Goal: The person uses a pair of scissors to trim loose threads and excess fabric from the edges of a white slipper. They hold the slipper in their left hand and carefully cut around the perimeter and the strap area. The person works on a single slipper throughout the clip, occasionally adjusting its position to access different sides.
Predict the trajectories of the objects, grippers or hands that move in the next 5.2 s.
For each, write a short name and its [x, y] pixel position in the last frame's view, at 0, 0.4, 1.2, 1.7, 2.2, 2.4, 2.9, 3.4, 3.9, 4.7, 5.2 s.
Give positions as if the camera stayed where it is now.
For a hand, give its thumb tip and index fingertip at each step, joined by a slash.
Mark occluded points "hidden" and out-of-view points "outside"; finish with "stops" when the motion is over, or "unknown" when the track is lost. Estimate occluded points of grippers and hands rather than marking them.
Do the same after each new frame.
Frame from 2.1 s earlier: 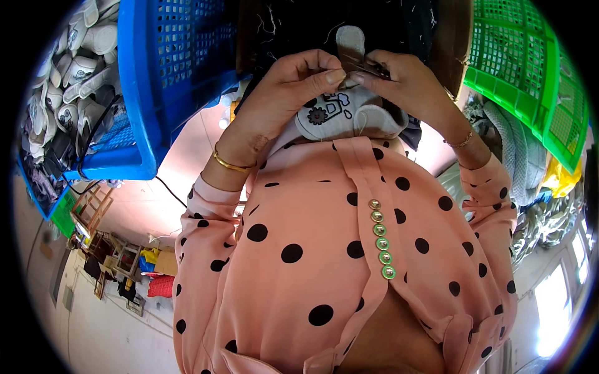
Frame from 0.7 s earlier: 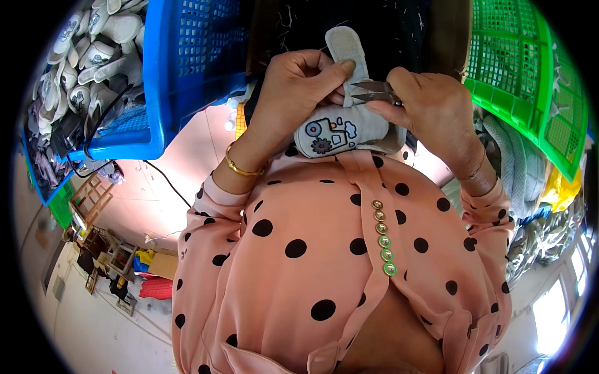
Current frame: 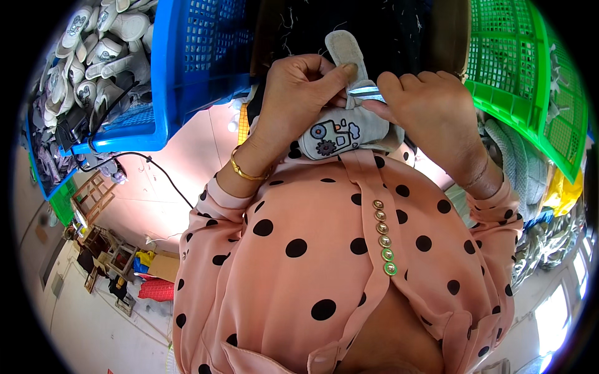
white slipper with tractor patch: [354, 123] [357, 122] outside [396, 77] [364, 94] [364, 94] [364, 93] [365, 93] [368, 92] [355, 93] [355, 93]
small metal thread scissors: [373, 93] [395, 53] [424, 19] [416, 36] [418, 48] [413, 66] [403, 62] [397, 55] [401, 49] [399, 46] [398, 57]
left hand: [353, 71]/[345, 87] [354, 69]/[348, 86] [385, 36]/[393, 21] [398, 64]/[402, 50] [372, 56]/[377, 60] [374, 50]/[379, 55] [370, 55]/[374, 60] [364, 56]/[371, 56] [376, 71]/[375, 60] [363, 58]/[372, 51] [360, 55]/[369, 49]
right hand: [376, 107]/[404, 99] [380, 73]/[397, 67] [389, 21]/outside [396, 51]/[399, 12] [404, 56]/[426, 54] [401, 75]/[431, 74] [399, 72]/[430, 73] [382, 59]/[386, 66] [381, 55]/[382, 66] [384, 58]/[405, 50] [393, 70]/[421, 62]

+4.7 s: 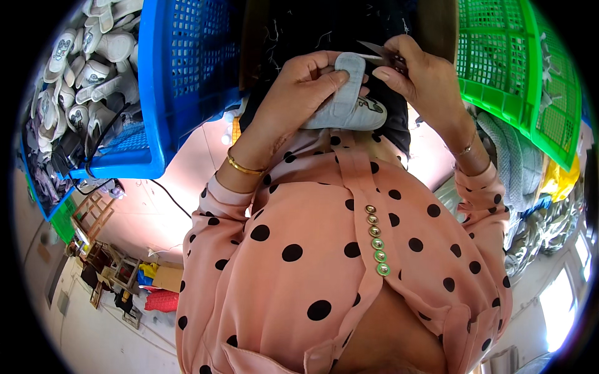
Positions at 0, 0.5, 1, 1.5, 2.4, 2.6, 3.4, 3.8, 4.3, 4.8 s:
small metal thread scissors: [387, 57] [386, 68] [384, 68] [386, 58] [379, 80] [379, 78] [382, 73] [380, 74] [379, 77] [393, 42]
right hand: [372, 70]/[392, 60] [381, 82]/[409, 72] [383, 82]/[407, 72] [370, 77]/[393, 71] [373, 92]/[407, 88] [373, 90]/[409, 88] [378, 84]/[414, 85] [377, 86]/[409, 82] [375, 86]/[406, 84] [382, 48]/[402, 35]

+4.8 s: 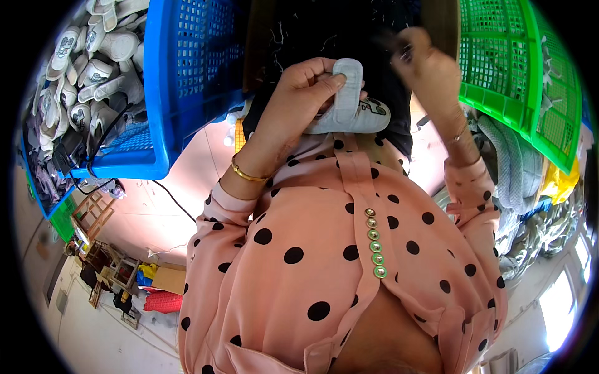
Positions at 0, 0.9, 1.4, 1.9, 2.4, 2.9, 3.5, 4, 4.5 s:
white slipper with tractor patch: [347, 112] [355, 70] [358, 79] [355, 96] [357, 102] [355, 103] [355, 108] [352, 103] [352, 100]
small metal thread scissors: [397, 47] [415, 44] [419, 61] [417, 89] [405, 94] [372, 102] [384, 101] [376, 114] [379, 110]
left hand: [345, 76]/[353, 67] [327, 27]/[343, 22] [346, 124]/[352, 96] [365, 127]/[371, 104] [335, 105]/[344, 95] [335, 99]/[350, 90] [344, 93]/[347, 86] [336, 91]/[342, 68] [342, 88]/[343, 80]
right hand: [386, 52]/[405, 39] [409, 52]/[405, 67] [400, 72]/[394, 59] [396, 95]/[391, 73] [391, 96]/[396, 78] [355, 112]/[355, 115] [377, 109]/[399, 108] [356, 114]/[356, 111] [360, 109]/[356, 114]

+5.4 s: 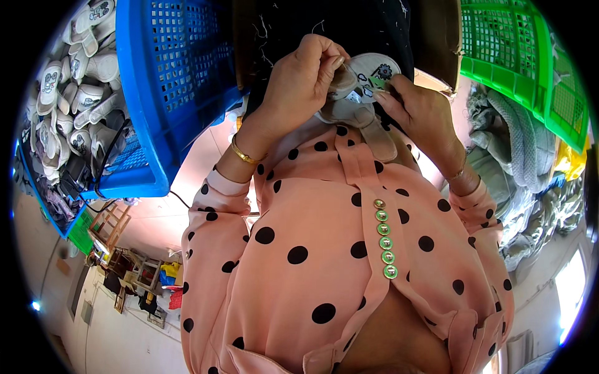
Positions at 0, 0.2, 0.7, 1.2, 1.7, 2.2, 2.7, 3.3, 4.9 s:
white slipper with tractor patch: [357, 92] [357, 92] [351, 89] [349, 95] [342, 135] stops
small metal thread scissors: [384, 87] [383, 85] [379, 70] [368, 72] [383, 92] [369, 102] [364, 99] [360, 97] [364, 69]
left hand: [341, 60]/[332, 54] [344, 58]/[336, 53] [319, 43]/[316, 38] [331, 83]/[332, 71] [333, 103]/[338, 103] [323, 105]/[332, 101] stops
right hand: [373, 98]/[396, 96] [370, 92]/[399, 92] [371, 84]/[393, 80] [363, 84]/[362, 66] [358, 102]/[357, 93] [359, 118]/[385, 103] [354, 115]/[379, 102] [351, 112]/[372, 97] [353, 87]/[373, 82]

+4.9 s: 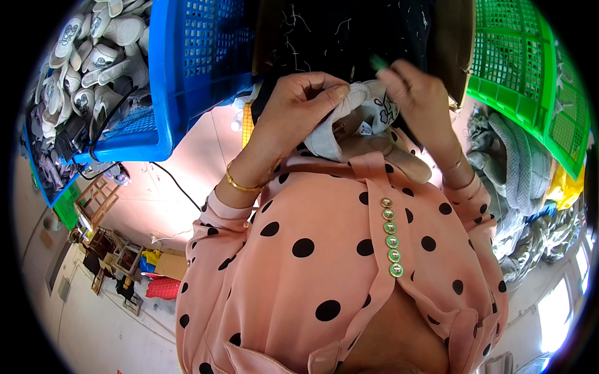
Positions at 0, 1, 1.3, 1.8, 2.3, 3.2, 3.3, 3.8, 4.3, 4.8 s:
white slipper with tractor patch: [354, 122] [348, 122] [348, 122] [351, 126] [352, 125] [354, 123] [352, 122] [368, 73] [386, 34] [402, 36]
small metal thread scissors: [384, 67] [378, 92] [377, 92] [380, 93] [375, 91] [404, 41] [385, 76] [394, 34] [455, 24] [487, 29]
left hand: [344, 91]/[350, 91] [338, 83]/[347, 83] [336, 85]/[348, 86] [333, 86]/[345, 84] [333, 87]/[345, 83] [345, 88]/[354, 88] [345, 87]/[354, 87] [358, 34]/[365, 32] [352, 39]/outside [358, 16]/outside
right hand: [372, 81]/[389, 81] [367, 103]/[391, 94] [365, 103]/[390, 94] [369, 104]/[398, 97] [369, 101]/[396, 94] [385, 43]/[393, 41] [364, 79]/[369, 66] [375, 43]/[395, 41] [428, 19]/[430, 36] [459, 25]/[455, 36]

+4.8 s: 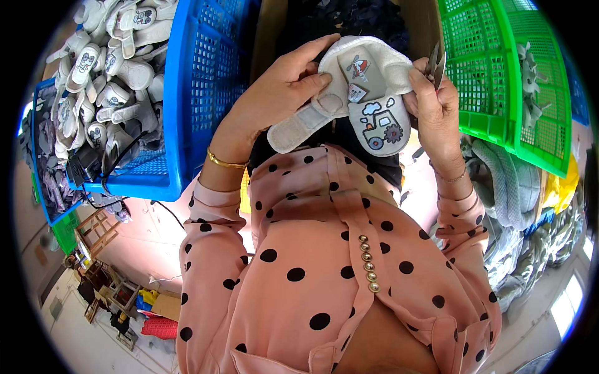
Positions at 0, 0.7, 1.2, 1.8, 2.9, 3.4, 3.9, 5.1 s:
white slipper with tractor patch: [363, 92] [352, 137] [353, 145] [348, 142] [352, 138] [354, 104] [346, 108] outside
small metal thread scissors: [434, 67] [380, 101] [383, 108] [381, 105] [391, 115] hidden hidden outside
left hand: [327, 79]/[338, 43] [343, 105]/[359, 93] [346, 129]/[349, 119] [350, 122]/[352, 115] [324, 79]/[322, 66] [350, 147]/[355, 128] [349, 143]/[354, 124] [327, 47]/[323, 35]
right hand: [408, 72]/[407, 83] [372, 112]/[380, 100] [381, 120]/[389, 120] [377, 113]/[383, 116] [381, 124]/[391, 114] [371, 117]/[378, 79] [371, 125]/[355, 88] [352, 10]/[359, 3]

